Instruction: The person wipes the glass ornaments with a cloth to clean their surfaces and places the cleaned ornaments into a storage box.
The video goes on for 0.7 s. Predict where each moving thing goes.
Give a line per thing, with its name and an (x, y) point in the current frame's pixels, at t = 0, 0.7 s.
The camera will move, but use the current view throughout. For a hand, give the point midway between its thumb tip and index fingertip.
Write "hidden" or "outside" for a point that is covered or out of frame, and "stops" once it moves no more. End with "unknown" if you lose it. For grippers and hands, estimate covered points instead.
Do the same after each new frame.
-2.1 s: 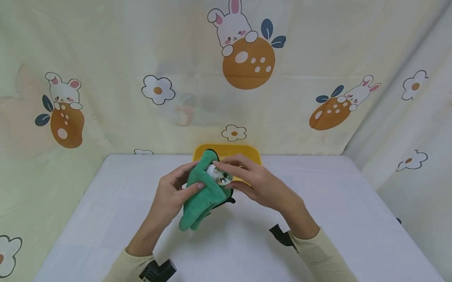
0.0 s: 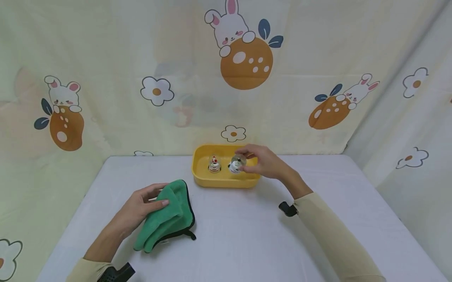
green cloth: (168, 215) (156, 217)
left hand: (180, 192) (171, 193)

